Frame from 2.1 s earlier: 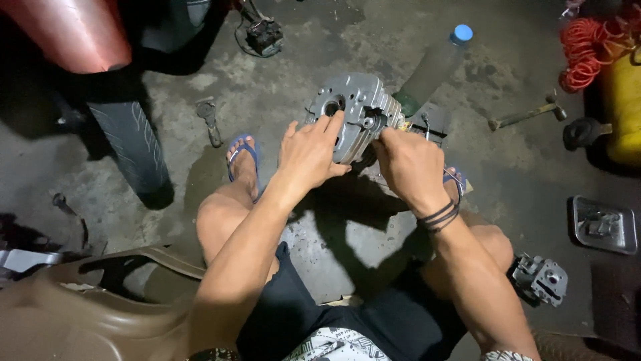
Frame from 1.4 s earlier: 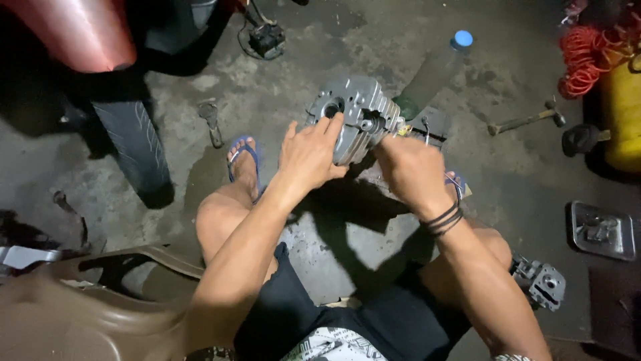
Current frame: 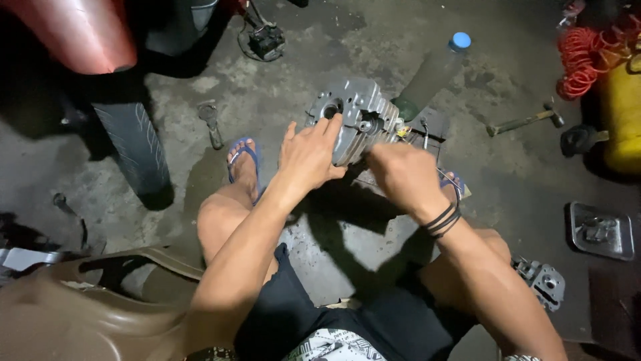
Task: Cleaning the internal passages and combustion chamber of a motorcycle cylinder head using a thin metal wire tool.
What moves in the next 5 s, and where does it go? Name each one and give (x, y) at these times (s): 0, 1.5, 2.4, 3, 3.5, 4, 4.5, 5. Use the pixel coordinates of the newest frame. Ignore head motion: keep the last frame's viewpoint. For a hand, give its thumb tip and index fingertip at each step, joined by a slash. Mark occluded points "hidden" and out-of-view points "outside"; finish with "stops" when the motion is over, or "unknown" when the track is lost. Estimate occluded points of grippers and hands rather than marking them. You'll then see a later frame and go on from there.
right hand: (376, 155)/(377, 166) (372, 161)/(377, 169) (378, 151)/(382, 161) (368, 164)/(373, 174) (370, 167)/(374, 173) (376, 166)/(377, 168) (379, 156)/(382, 166) (369, 169)/(374, 174)

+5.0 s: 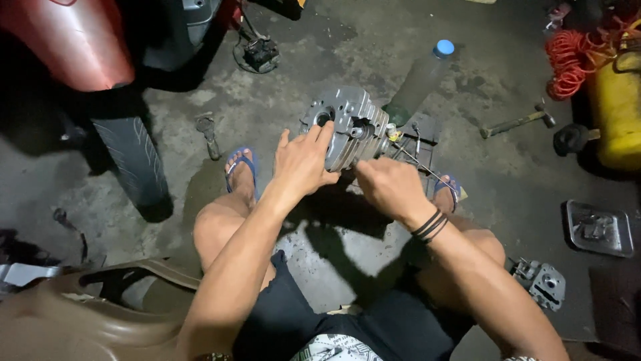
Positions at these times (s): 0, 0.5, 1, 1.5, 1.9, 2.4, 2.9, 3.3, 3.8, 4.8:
thin metal wire tool: (355, 161) (354, 167) (355, 164) (372, 144) (354, 164) (355, 160) (354, 162) (368, 145) (361, 157) (390, 143)
right hand: (363, 175)/(369, 181) (362, 180)/(368, 187) (364, 175)/(368, 183) (378, 151)/(383, 160) (361, 175)/(368, 182) (362, 173)/(369, 178) (361, 176)/(366, 178) (370, 157)/(375, 161) (362, 174)/(368, 173) (403, 138)/(398, 143)

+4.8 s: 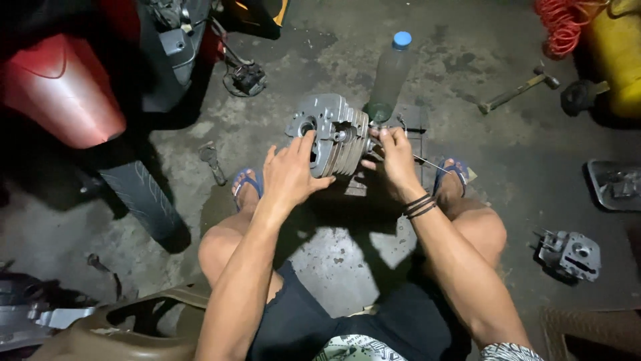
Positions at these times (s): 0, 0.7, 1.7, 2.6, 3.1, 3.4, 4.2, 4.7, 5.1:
thin metal wire tool: (373, 138) (368, 128) (353, 150) (349, 150) (339, 173) (347, 174) (352, 147) (351, 138) (347, 144)
right hand: (384, 131)/(381, 136) (378, 122)/(378, 127) (357, 153)/(357, 152) (353, 157)/(361, 161) (346, 179)/(350, 179) (354, 179)/(360, 180) (356, 150)/(360, 151) (359, 141)/(361, 144) (352, 153)/(358, 155)

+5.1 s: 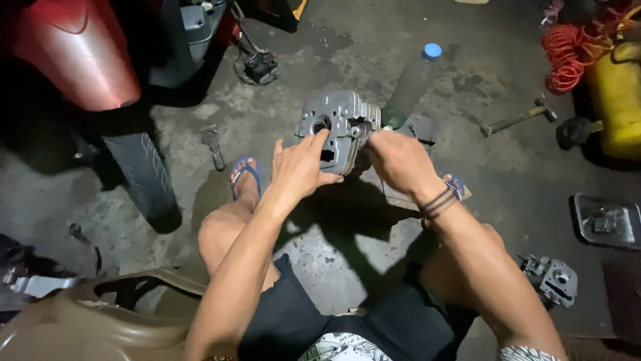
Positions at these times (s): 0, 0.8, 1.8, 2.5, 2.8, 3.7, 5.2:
thin metal wire tool: (365, 143) (365, 133) (366, 140) (360, 161) (358, 162) (366, 132) (370, 150)
right hand: (369, 153)/(374, 156) (372, 140)/(378, 142) (372, 148)/(378, 151) (367, 166)/(370, 166) (365, 170)/(368, 171) (372, 139)/(381, 141) (377, 151)/(382, 153)

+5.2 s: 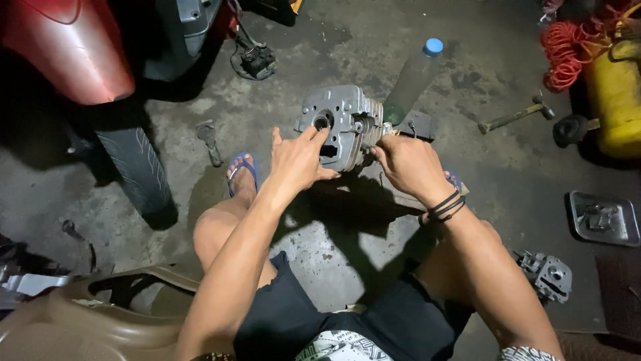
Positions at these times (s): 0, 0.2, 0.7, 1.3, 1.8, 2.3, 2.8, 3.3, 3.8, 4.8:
thin metal wire tool: (370, 148) (369, 148) (372, 143) (372, 127) (375, 130) (368, 144) (362, 152) (360, 150) (362, 156) (370, 135)
right hand: (377, 149)/(381, 151) (376, 149)/(382, 152) (389, 147)/(384, 145) (381, 135)/(384, 134) (387, 138)/(392, 140) (380, 148)/(384, 150) (377, 158)/(376, 157) (376, 156)/(377, 157) (376, 161)/(376, 162) (383, 140)/(387, 144)

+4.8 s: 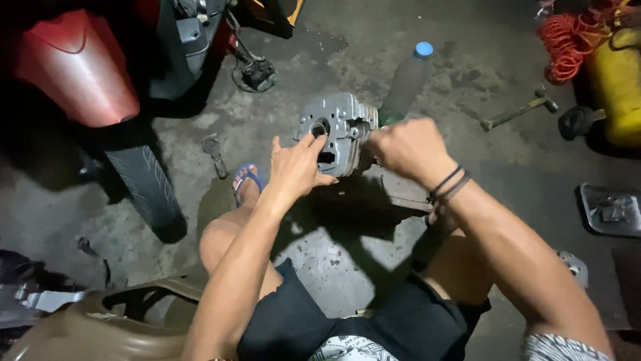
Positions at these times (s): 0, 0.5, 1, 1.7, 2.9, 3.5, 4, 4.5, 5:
thin metal wire tool: (367, 139) (364, 143) (364, 145) (364, 154) (371, 144) (384, 142) (360, 149) (368, 136) (353, 163)
right hand: (380, 144)/(384, 148) (380, 148)/(384, 150) (374, 149)/(379, 150) (373, 156)/(379, 160) (381, 149)/(387, 152) (393, 144)/(398, 155) (369, 153)/(373, 164) (376, 136)/(384, 146) (364, 165)/(367, 169)

